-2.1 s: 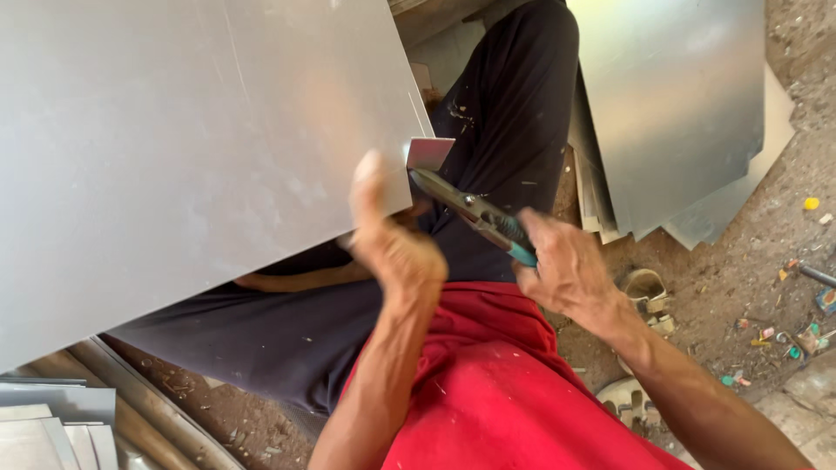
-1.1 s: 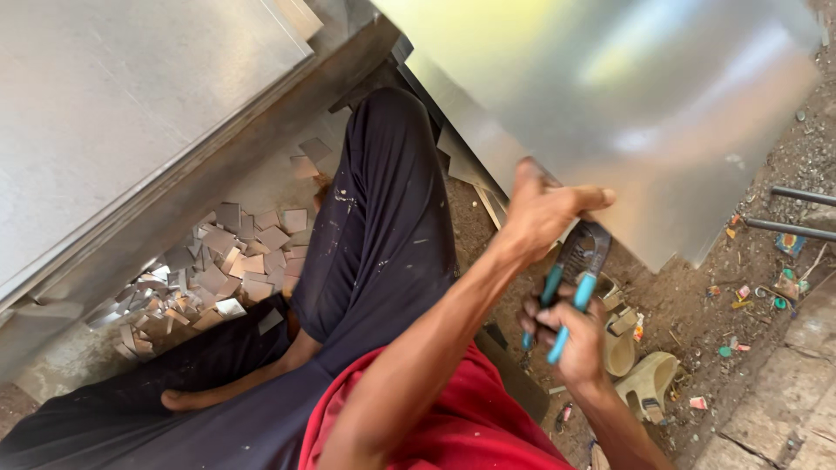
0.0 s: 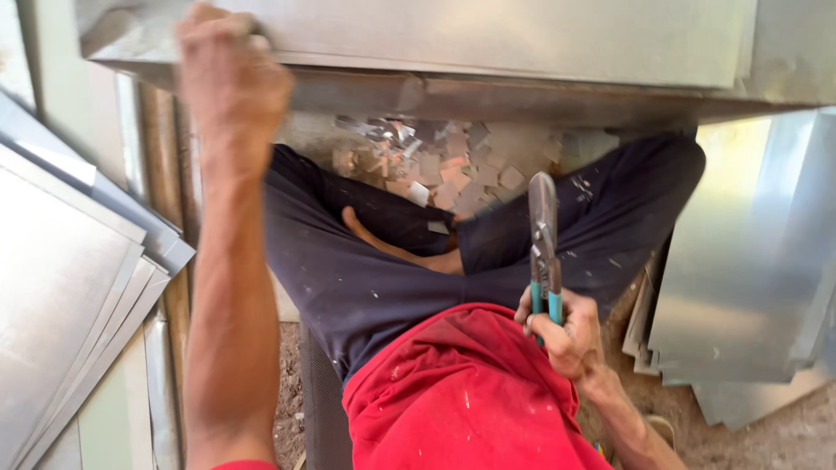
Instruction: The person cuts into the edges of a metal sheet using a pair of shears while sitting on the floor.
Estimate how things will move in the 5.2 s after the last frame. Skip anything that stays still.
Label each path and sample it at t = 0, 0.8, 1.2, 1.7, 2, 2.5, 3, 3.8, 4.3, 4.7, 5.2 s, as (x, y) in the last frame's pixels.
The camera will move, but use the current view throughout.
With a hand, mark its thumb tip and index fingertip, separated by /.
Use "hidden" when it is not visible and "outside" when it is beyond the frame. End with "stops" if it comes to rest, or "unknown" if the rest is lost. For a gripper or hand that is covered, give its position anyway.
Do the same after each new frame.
teal-handled metal shears: (545, 255) (488, 236) (482, 216) (489, 223) (523, 262) (565, 230) (561, 223) (541, 231) (480, 244) (470, 224) (476, 230)
galvanized metal sheet: (483, 33) (525, 67) (500, 72) (499, 77) (480, 90) (442, 107) (433, 114) (371, 99) (482, 97) (469, 95) (490, 109)
left hand: (252, 54)/(258, 47) (420, 165)/(423, 157) (423, 161)/(425, 153) (410, 120)/(410, 150) (418, 131)/(437, 160) (544, 160)/(541, 157) (542, 162)/(541, 157) (443, 155)/(419, 129) (404, 173)/(406, 170) (405, 172)/(407, 166) (388, 103)/(388, 140)
right hand: (538, 317)/(526, 315) (499, 308)/(474, 276) (494, 279)/(476, 248) (499, 271)/(497, 269) (555, 316)/(538, 298) (549, 293)/(538, 253) (552, 285)/(543, 269) (554, 288)/(552, 278) (500, 315)/(473, 284) (482, 284)/(464, 259) (490, 280)/(486, 277)

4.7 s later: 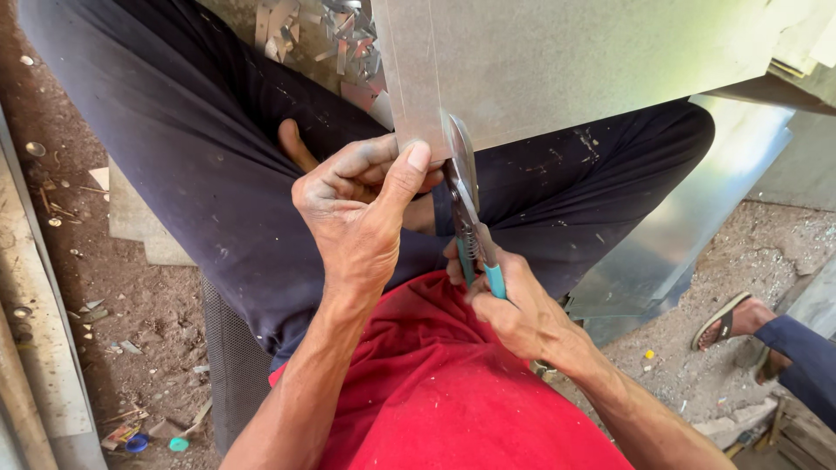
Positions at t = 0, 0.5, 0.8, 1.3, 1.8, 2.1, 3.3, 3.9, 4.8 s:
teal-handled metal shears: (469, 215) (467, 215) (548, 240) (587, 225) (563, 217) (601, 265) (480, 225) (472, 217) (580, 208)
galvanized metal sheet: (562, 59) (568, 81) (396, 8) (525, 42) (526, 31) (443, 27) (599, 81) (583, 72) (486, 37)
left hand: (416, 151)/(414, 137) (404, 19)/(385, 81) (486, 112)/(461, 165) (616, 146)/(607, 139) (605, 128)/(598, 118) (611, 160)/(599, 147) (438, 165)/(437, 151) (413, 87)/(402, 124) (592, 135)/(582, 122)
right hand: (483, 300)/(453, 256) (480, 282)/(472, 276) (541, 315)/(515, 279) (561, 297)/(545, 244) (562, 278)/(560, 274) (571, 314)/(561, 306) (495, 319)/(458, 258) (484, 281)/(476, 274) (557, 283)/(542, 230)

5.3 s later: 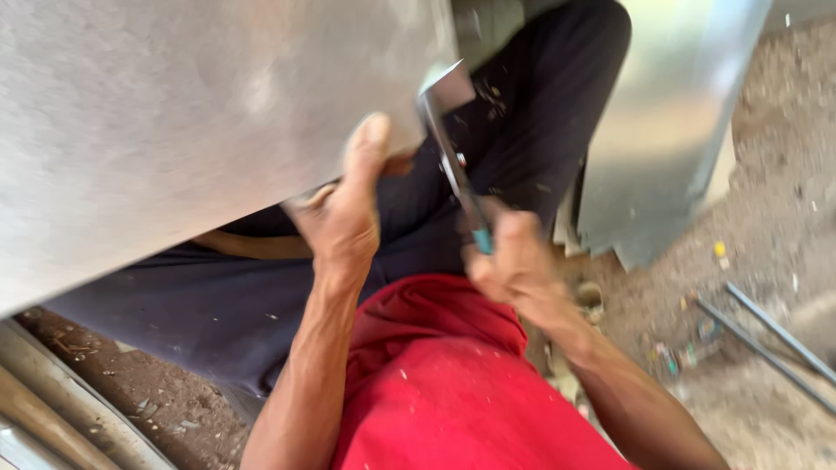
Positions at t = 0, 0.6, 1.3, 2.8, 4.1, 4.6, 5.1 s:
teal-handled metal shears: (457, 176) (452, 220) (319, 258) (460, 188) (502, 257) (642, 290) (553, 231)
galvanized metal sheet: (209, 117) (154, 140) (377, 44) (219, 126) (234, 25) (728, 166) (642, 117)
left hand: (381, 121)/(370, 114) (197, 244)/(197, 231) (197, 249)/(193, 237) (414, 130)/(408, 111) (421, 229)/(374, 168) (719, 220)/(689, 195) outside
right hand: (476, 241)/(479, 228) (469, 283)/(462, 280) (362, 347)/(325, 299) (460, 278)/(433, 222) (495, 323)/(481, 312) (605, 309)/(600, 291) (536, 288)/(523, 280)

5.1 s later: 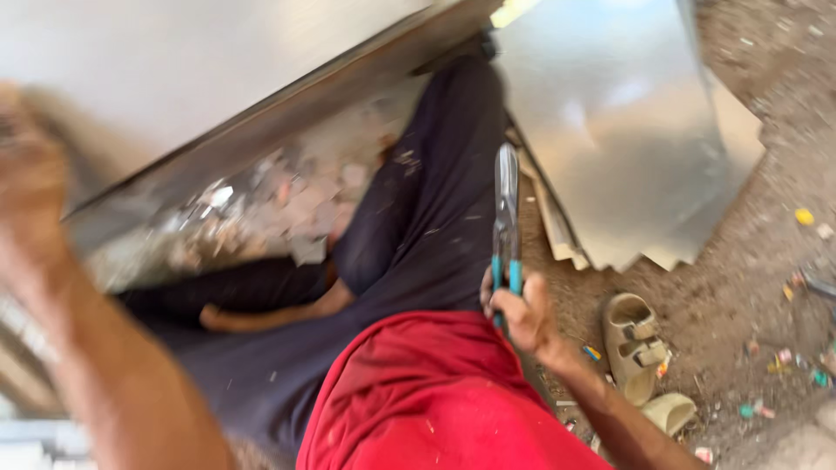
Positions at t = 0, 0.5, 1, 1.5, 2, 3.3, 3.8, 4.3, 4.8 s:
teal-handled metal shears: (506, 235) (372, 243) (290, 288) (277, 278) (302, 272) (400, 210) (390, 237) (312, 284) (304, 276)
galvanized metal sheet: (196, 65) (187, 168) (202, 160) (192, 163) (216, 149) (154, 194) (106, 227) (242, 162) (226, 169)
left hand: (132, 125)/(91, 101) (87, 293)/(104, 295) (162, 292)/(168, 280) (156, 282)/(161, 272) (84, 219)/(130, 239) (255, 174)/(262, 162) (179, 255)/(188, 240) (197, 278)/(202, 267) (185, 280)/(193, 278)
right hand: (501, 292)/(489, 287) (406, 301)/(398, 301) (330, 350)/(308, 325) (310, 330)/(302, 314) (339, 321)/(343, 318) (440, 245)/(444, 235) (417, 292)/(417, 289) (346, 350)/(326, 317) (334, 324)/(334, 317)

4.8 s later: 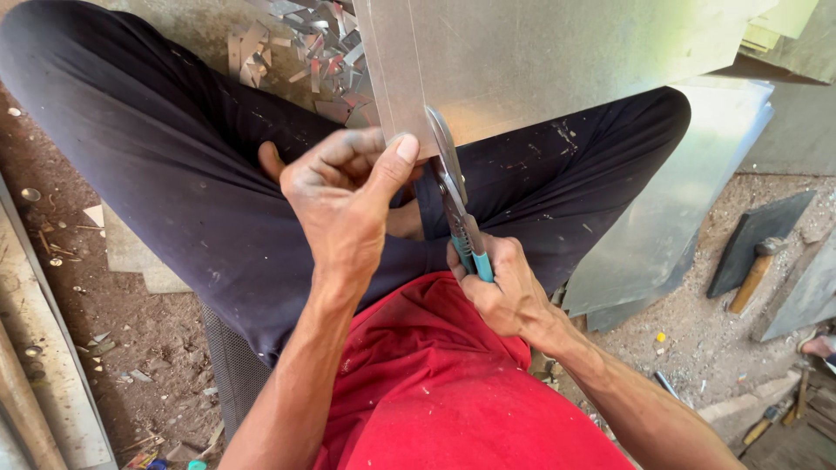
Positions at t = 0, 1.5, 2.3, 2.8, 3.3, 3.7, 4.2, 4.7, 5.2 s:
teal-handled metal shears: (456, 206) (545, 195) (518, 225) (428, 206) (426, 199) (489, 228) (547, 195) (533, 184) (500, 216)
galvanized metal sheet: (542, 59) (448, 25) (391, 21) (526, 37) (502, 39) (462, 35) (430, 22) (431, 8) (366, 1)
left hand: (402, 139)/(395, 139) (563, 119)/(545, 109) (278, 122)/(258, 104) (352, 143)/(351, 129) (340, 135)/(340, 131) (391, 78)/(409, 119) (557, 113)/(550, 101) (546, 101)/(530, 90) (417, 108)/(390, 70)
right hand: (467, 276)/(461, 265) (546, 259)/(538, 259) (512, 291)/(499, 287) (453, 303)/(415, 252) (438, 273)/(431, 267) (507, 293)/(490, 273) (527, 265)/(511, 214) (535, 245)/(533, 241) (513, 277)/(512, 271)

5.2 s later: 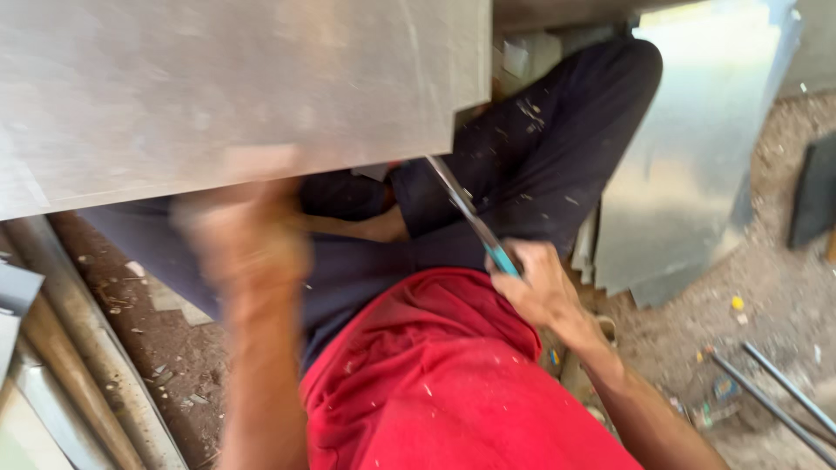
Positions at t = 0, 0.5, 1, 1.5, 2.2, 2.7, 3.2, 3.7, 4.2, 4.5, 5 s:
teal-handled metal shears: (473, 219) (399, 232) (387, 214) (466, 224) (507, 186) (513, 210) (531, 269) (678, 312) (608, 248) (545, 216) (394, 230)
galvanized metal sheet: (242, 89) (447, 65) (450, 58) (298, 74) (301, 97) (263, 62) (356, 31) (793, 254) (691, 169) stops
pale grey metal sheet: hidden hidden hidden hidden hidden hidden hidden outside outside outside (370, 7)
left hand: (316, 155)/(290, 131) (302, 186)/(303, 175) (299, 180)/(301, 176) (307, 117)/(332, 170) (485, 115)/(484, 109) (499, 119)/(464, 93) (495, 184)/(467, 140) (775, 264)/(743, 248) outside (311, 84)/(288, 50) (220, 153)/(226, 138)
right hand: (500, 275)/(501, 270) (431, 317)/(399, 282) (414, 281)/(409, 274) (487, 291)/(465, 267) (503, 261)/(493, 245) (528, 266)/(517, 256) (526, 309)/(508, 295) (648, 327)/(642, 313) (573, 305)/(558, 292) (538, 281)/(524, 270) (438, 312)/(395, 274)

